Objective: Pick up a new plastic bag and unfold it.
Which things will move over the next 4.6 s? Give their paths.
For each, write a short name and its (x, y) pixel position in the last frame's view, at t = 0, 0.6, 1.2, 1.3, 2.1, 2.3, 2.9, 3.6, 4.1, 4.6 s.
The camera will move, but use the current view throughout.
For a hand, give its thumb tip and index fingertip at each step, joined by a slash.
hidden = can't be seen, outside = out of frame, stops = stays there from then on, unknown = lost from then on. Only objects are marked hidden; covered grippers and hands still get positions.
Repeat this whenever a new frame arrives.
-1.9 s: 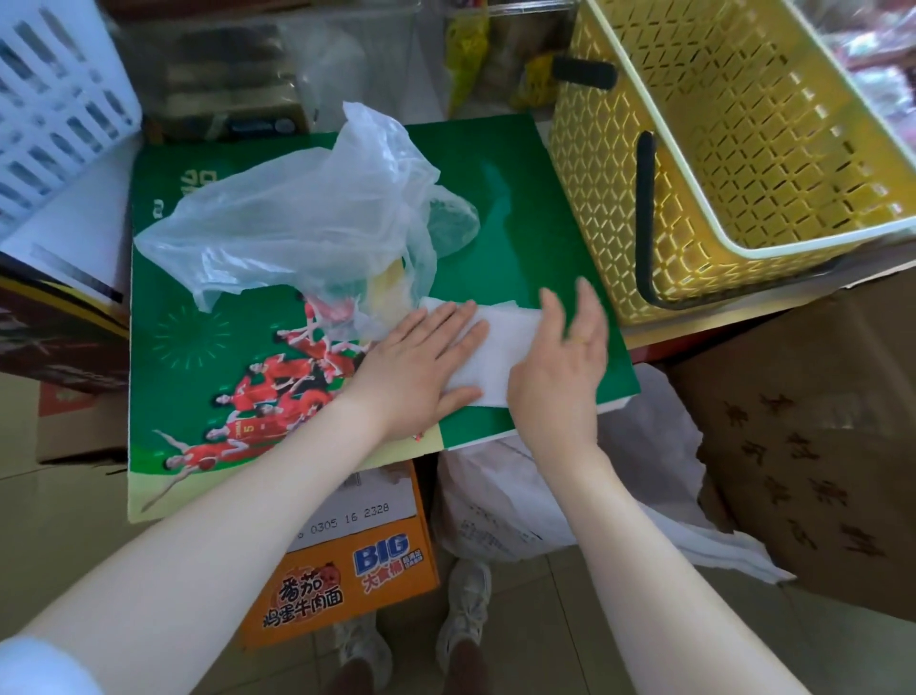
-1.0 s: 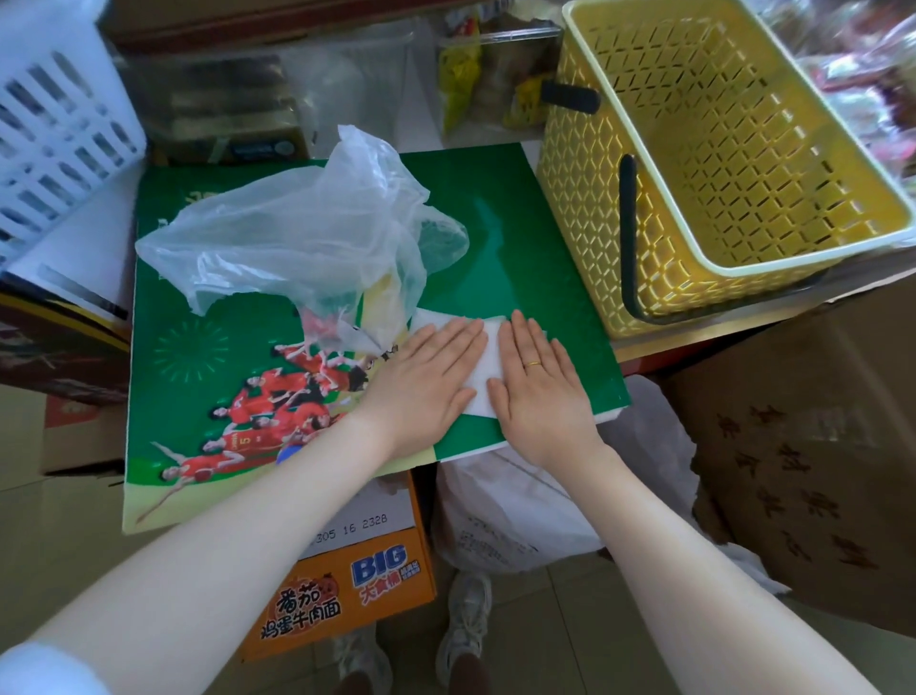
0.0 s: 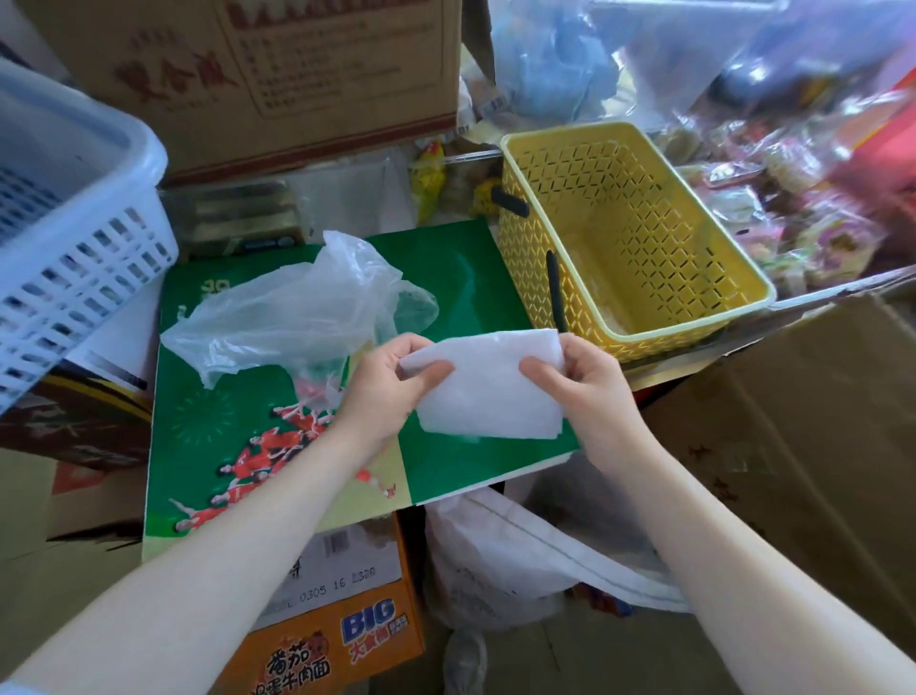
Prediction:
small folded white plastic bag: (488, 383) (627, 246) (591, 281) (594, 278) hidden hidden hidden hidden hidden hidden
translucent plastic bag with handles: (298, 315) (298, 315) (298, 315) (298, 315) (325, 367) (306, 425) (256, 482) (241, 544) (249, 559) (271, 611)
left hand: (455, 361)/(448, 366) (572, 235)/(571, 226) (535, 270)/(542, 259) (522, 271)/(530, 260) (301, 364)/(285, 374) (277, 387)/(276, 372) (167, 430)/(161, 428) (177, 565)/(205, 514) (60, 467)/(99, 441) (74, 476)/(68, 511)
right hand: (520, 362)/(522, 359) (651, 253)/(655, 254) (619, 271)/(626, 265) (616, 243)/(615, 225) (358, 325)/(399, 269) (301, 368)/(315, 331) (287, 381)/(319, 329) (282, 397)/(292, 435) (379, 460)/(367, 468) (371, 484)/(396, 475)

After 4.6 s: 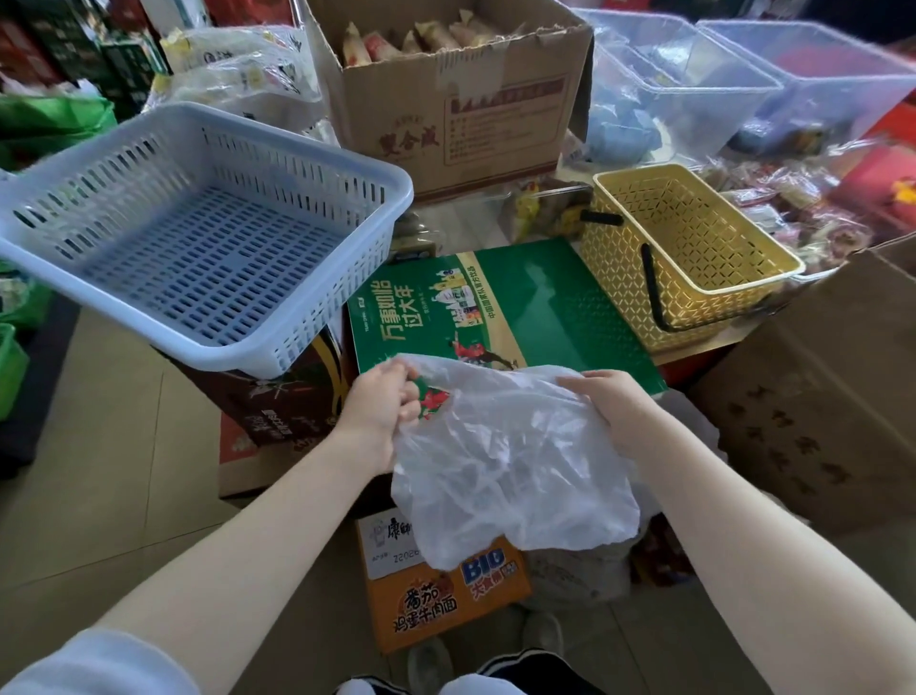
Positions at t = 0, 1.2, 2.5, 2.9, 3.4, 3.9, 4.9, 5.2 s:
translucent plastic bag with handles: (508, 459) (585, 509) (488, 494) (450, 490) (456, 475) (491, 488) (681, 417) (679, 422)
left hand: (401, 363)/(415, 374) (596, 416)/(560, 376) (478, 391)/(474, 386) (456, 400)/(421, 412) (435, 395)/(403, 440) (465, 390)/(449, 399) (654, 324)/(640, 322) (602, 316)/(608, 327)
right hand: (554, 387)/(561, 388) (537, 343)/(557, 387) (468, 366)/(486, 371) (485, 341)/(489, 361) (494, 338)/(513, 373) (522, 318)/(553, 358) (632, 307)/(624, 318) (657, 379)/(641, 360)

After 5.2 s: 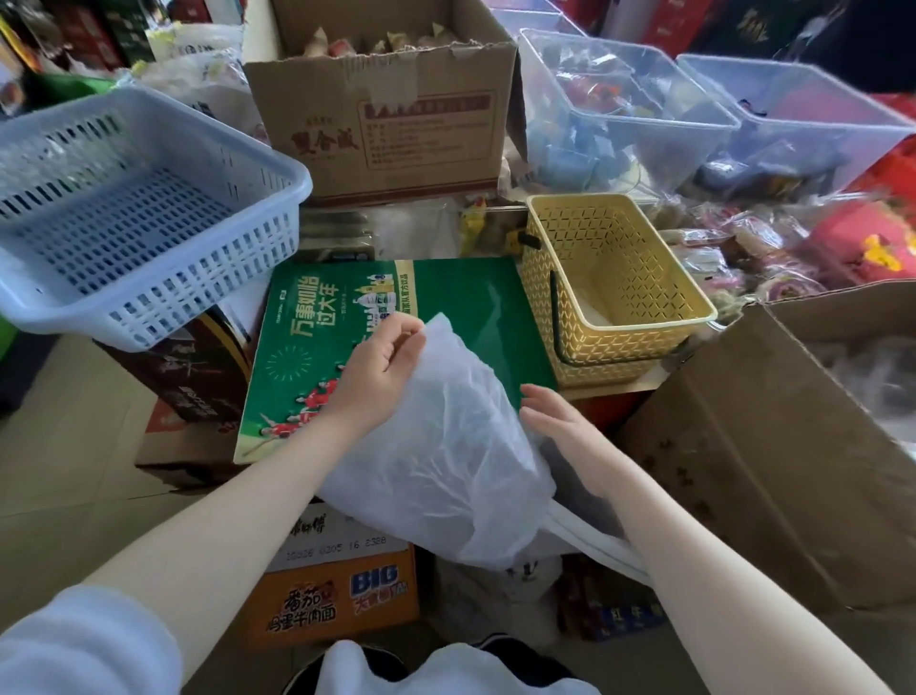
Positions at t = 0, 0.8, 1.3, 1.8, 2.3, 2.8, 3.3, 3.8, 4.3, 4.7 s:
translucent plastic bag with handles: (444, 451) (419, 478) (422, 459) (461, 444) (412, 442) (391, 443) (347, 468) (323, 431) (334, 439) (334, 436)
left hand: (425, 332)/(430, 343) (342, 357)/(357, 371) (364, 407)/(341, 346) (430, 473)/(436, 421) (373, 414)/(382, 413) (373, 421)/(352, 434) (312, 392)/(297, 397) (334, 398)/(329, 366) (353, 398)/(327, 395) (358, 372)/(335, 395)
right hand: (512, 409)/(515, 388) (479, 431)/(515, 432) (513, 422)/(508, 417) (540, 373)/(500, 348) (533, 373)/(528, 387) (453, 378)/(461, 346) (400, 392)/(434, 397) (392, 384)/(405, 389) (492, 400)/(510, 405) (391, 402)/(408, 391)

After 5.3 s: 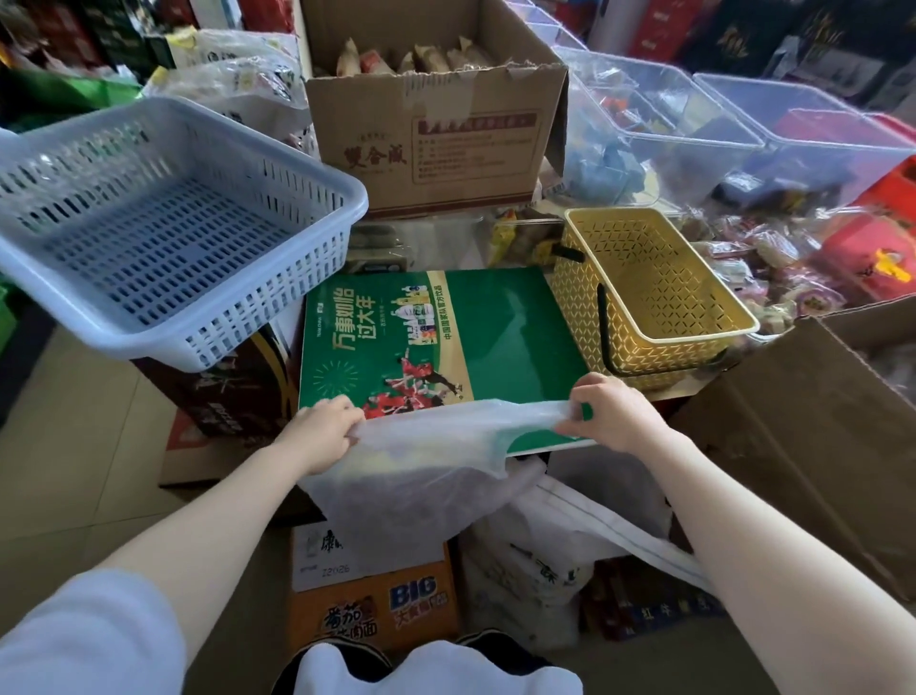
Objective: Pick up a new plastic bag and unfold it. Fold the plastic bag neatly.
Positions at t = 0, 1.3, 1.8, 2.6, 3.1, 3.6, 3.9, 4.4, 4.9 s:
translucent plastic bag with handles: (415, 470) (425, 417) (432, 370) (440, 358) (399, 366) (419, 374) (423, 368) (413, 391) (408, 364)
left hand: (357, 431)/(357, 430) (349, 317)/(357, 321) (408, 346)/(396, 317) (461, 416)/(449, 411) (341, 407)/(345, 409) (377, 431)/(394, 423) (392, 443)/(382, 413) (338, 456)/(359, 435) (386, 440)/(376, 442)
right hand: (553, 428)/(577, 425) (507, 355)/(526, 372) (464, 331)/(460, 308) (489, 399)/(497, 397) (531, 430)/(526, 424) (586, 415)/(567, 386) (528, 445)/(516, 399) (505, 468)/(484, 449) (503, 394)/(484, 385)

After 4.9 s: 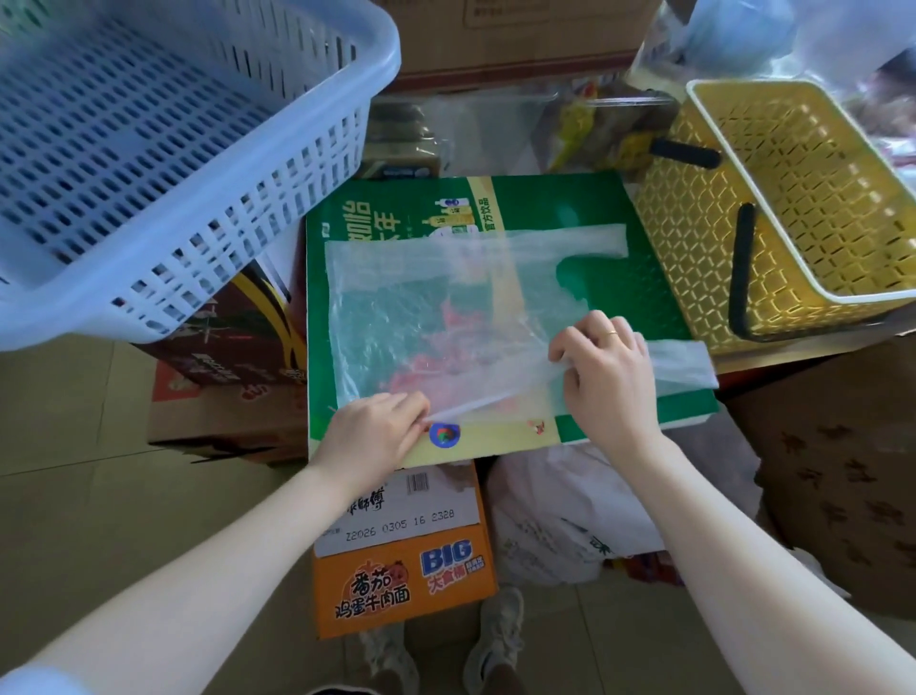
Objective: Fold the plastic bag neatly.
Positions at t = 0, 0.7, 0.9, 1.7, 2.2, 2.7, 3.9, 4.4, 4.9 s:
translucent plastic bag with handles: (458, 322) (466, 331) (469, 336) (460, 354) (472, 344) (469, 342) (450, 409) (441, 413) (451, 408)
left hand: (428, 425)/(416, 428) (448, 394)/(439, 326) (446, 422)/(412, 310) (432, 299)/(397, 241) (426, 296)/(399, 259) (391, 460)/(387, 403) (311, 398)/(315, 437) (406, 412)/(388, 382) (430, 413)/(401, 345)
right hand: (594, 369)/(567, 355) (432, 330)/(441, 285) (493, 347)/(515, 300) (498, 277)/(508, 240) (539, 276)/(561, 244) (541, 402)/(553, 370) (492, 369)/(497, 370) (486, 362)/(499, 346) (500, 361)/(513, 359)

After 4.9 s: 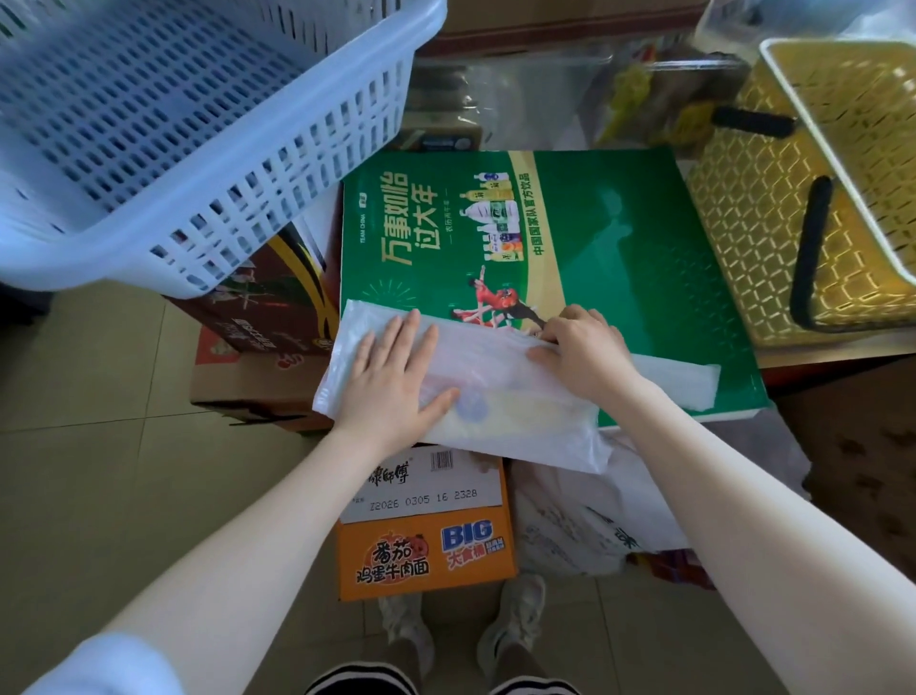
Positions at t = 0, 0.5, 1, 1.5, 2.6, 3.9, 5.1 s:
translucent plastic bag with handles: (479, 384) (501, 370) (477, 361) (518, 374) (589, 352) (564, 321) (543, 336)
left hand: (458, 386)/(432, 318) (487, 394)/(473, 312) (473, 381)/(455, 307) (478, 371)/(441, 311) (625, 447)/(650, 391) (531, 383)/(544, 366) (506, 392)/(502, 396)
right hand: (532, 339)/(546, 338) (605, 333)/(595, 332) (482, 355)/(497, 304) (657, 379)/(692, 339) (680, 411)/(655, 401) (614, 318)/(637, 342) (601, 325)/(604, 321)

